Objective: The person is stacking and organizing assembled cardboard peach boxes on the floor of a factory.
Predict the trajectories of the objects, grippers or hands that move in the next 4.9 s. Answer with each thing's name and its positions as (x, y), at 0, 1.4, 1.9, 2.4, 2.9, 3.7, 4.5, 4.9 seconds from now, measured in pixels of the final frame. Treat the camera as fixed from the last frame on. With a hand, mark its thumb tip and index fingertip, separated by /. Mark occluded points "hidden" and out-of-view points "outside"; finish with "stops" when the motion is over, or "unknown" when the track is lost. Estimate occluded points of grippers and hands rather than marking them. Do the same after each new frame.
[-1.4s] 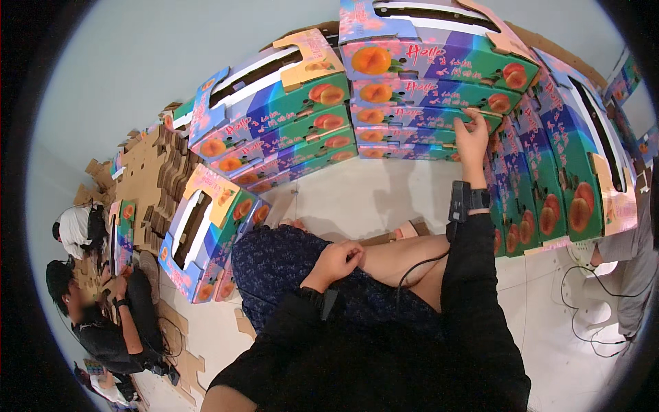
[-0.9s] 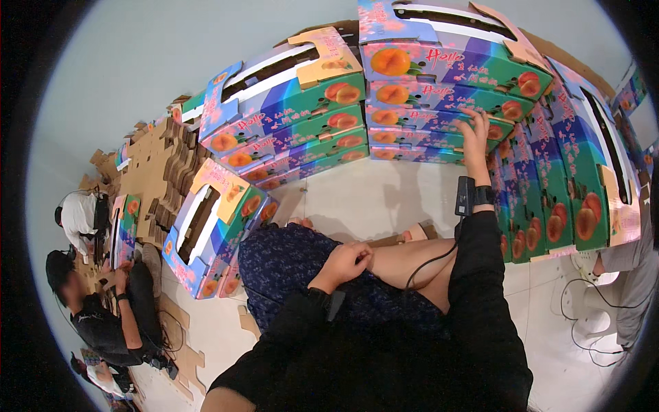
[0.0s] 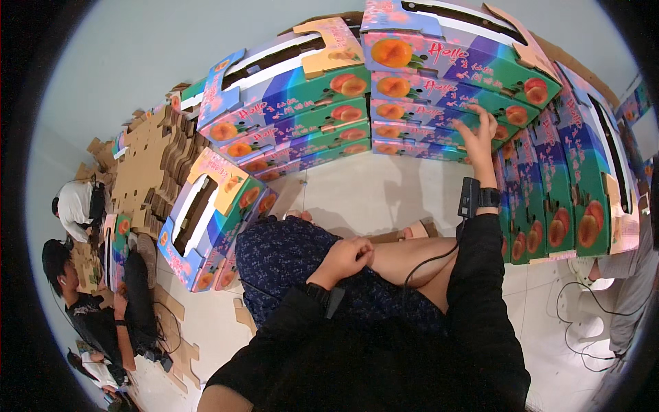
colorful cardboard peach box: (115, 252) (115, 252) (115, 252) (115, 252) (115, 252) (115, 252) (195, 214) (196, 206)
left hand: (370, 255)/(370, 249) (373, 253)/(374, 246) (381, 248)/(381, 242) (389, 250)/(386, 249) (405, 253)/(405, 246) (387, 255)/(385, 249) (187, 255)/(158, 234) (186, 249)/(161, 233)
right hand: (454, 123)/(470, 107) (417, 202)/(419, 193) (351, 156)/(360, 117) (277, 130)/(326, 92) (276, 119)/(322, 86) (329, 199)/(335, 165) (390, 235)/(390, 221) (391, 242)/(390, 227)

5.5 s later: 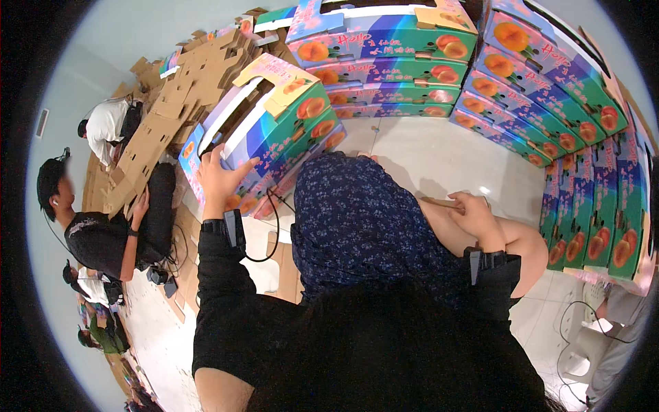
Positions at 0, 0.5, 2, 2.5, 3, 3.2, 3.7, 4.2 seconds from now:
left hand: (253, 163)/(222, 147) (251, 165)/(222, 148) (320, 105)/(287, 72) (323, 108)/(293, 75) (311, 101)/(282, 72) (364, 136)/(351, 96) (422, 181)/(420, 178) (424, 184)/(420, 181)
right hand: (452, 212)/(452, 196) (452, 213)/(452, 198) (447, 219)/(451, 208) (442, 221)/(442, 202) (443, 214)/(445, 200) (440, 211)/(441, 200) (440, 207)/(436, 197) (436, 207)/(434, 197)

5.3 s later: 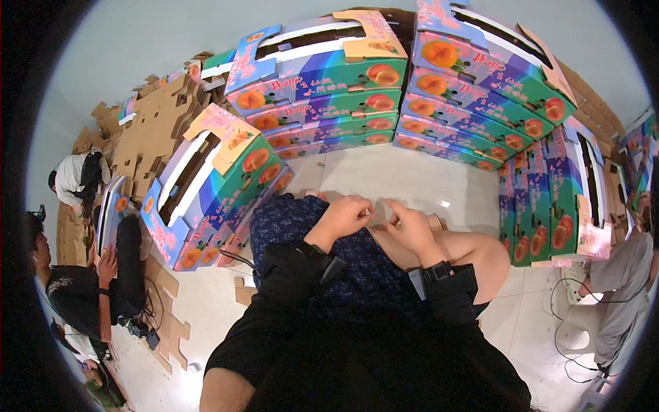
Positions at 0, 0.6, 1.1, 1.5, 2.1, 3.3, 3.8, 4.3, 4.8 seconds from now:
colorful cardboard peach box: (492, 58) (492, 58) (492, 58) (488, 53) (484, 60) (502, 81) (599, 146) (612, 182) (599, 171)
left hand: (373, 215)/(368, 214) (381, 232)/(375, 228) (381, 234)/(379, 226) (374, 233)/(377, 224) (375, 234)/(375, 226) (371, 233)/(370, 226) stops
right hand: (390, 221)/(386, 199) (388, 227)/(386, 215) (400, 222)/(399, 211) (537, 118)/(553, 106) (576, 108)/(568, 108) (592, 150)/(573, 126) (639, 251)/(632, 225) (625, 250)/(619, 229) (620, 233)/(610, 213)

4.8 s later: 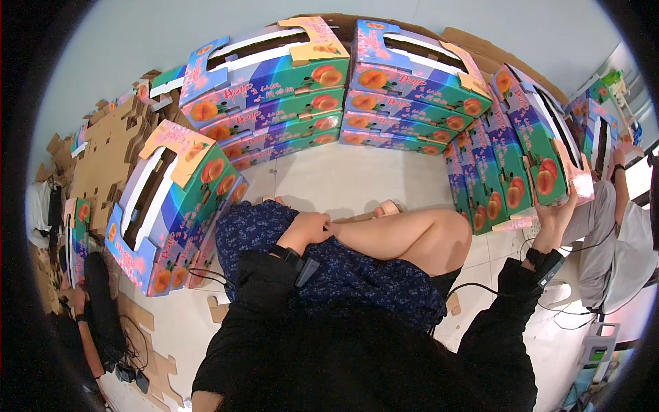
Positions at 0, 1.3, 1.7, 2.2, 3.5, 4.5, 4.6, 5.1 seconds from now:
left hand: (330, 233)/(327, 224) (332, 231)/(329, 219) (331, 235)/(325, 227) (338, 228)/(331, 225) (334, 217)/(334, 197) (355, 205)/(347, 172) (347, 200)/(337, 170) (113, 178)/(96, 166)
right hand: (573, 181)/(560, 167) (399, 172)/(400, 154) (364, 186)/(367, 179) (352, 197)/(357, 180) (342, 188)/(351, 165) (373, 177)/(326, 184) (372, 177)/(326, 185) (349, 183)/(325, 198)

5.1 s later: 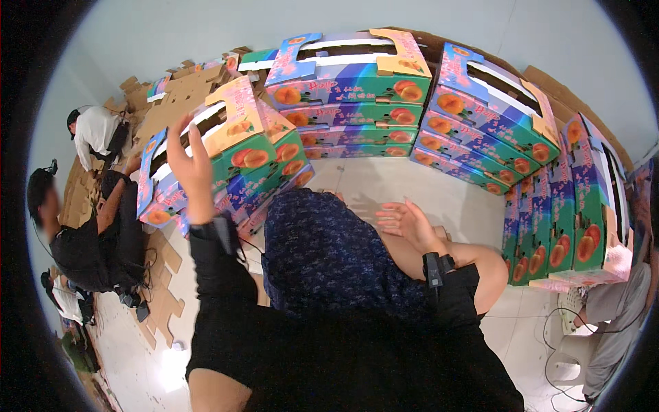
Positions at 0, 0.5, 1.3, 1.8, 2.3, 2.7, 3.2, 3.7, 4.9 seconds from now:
colorful cardboard peach box: (208, 151) (207, 152) (353, 129) (436, 157) (434, 161) (437, 153) (498, 83) (515, 76) (502, 92)
left hand: (191, 128)/(176, 114) (223, 131)/(207, 147) (355, 244)/(295, 203) (423, 258)/(394, 210) (463, 226)/(445, 196) (462, 239)/(482, 201) (356, 177)/(334, 156) (379, 175)/(369, 160) (383, 195)/(380, 164)
right hand: (407, 197)/(381, 206) (404, 202)/(387, 211) (341, 293)/(334, 237) (416, 284)/(423, 235) (460, 254)/(452, 222) (496, 251)/(477, 226) (575, 147)/(546, 145) (575, 115)/(555, 129) (383, 236)/(378, 236)

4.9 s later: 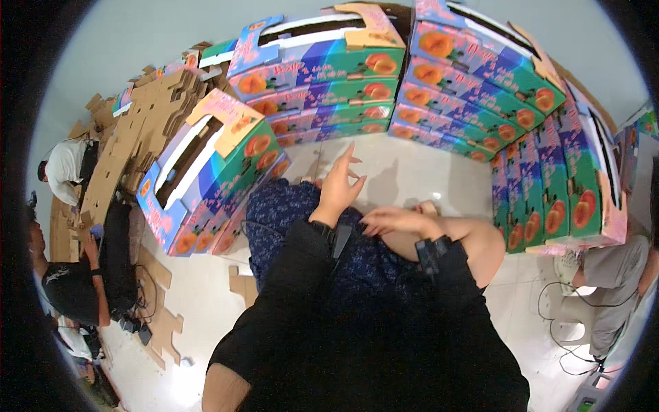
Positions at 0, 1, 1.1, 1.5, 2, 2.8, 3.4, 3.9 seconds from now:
left hand: (363, 179)/(356, 146) (364, 195)/(371, 163) (362, 197)/(370, 161) (366, 196)/(373, 176) (369, 199)/(374, 178) (380, 201)/(354, 205) (380, 186)/(360, 154) (379, 186)/(361, 200)
right hand: (369, 222)/(364, 222) (391, 192)/(416, 180) (389, 194)/(415, 180) (390, 194)/(418, 177) (393, 187)/(406, 173) (384, 185)/(386, 207) (380, 186)/(385, 181) (383, 180)/(399, 174)

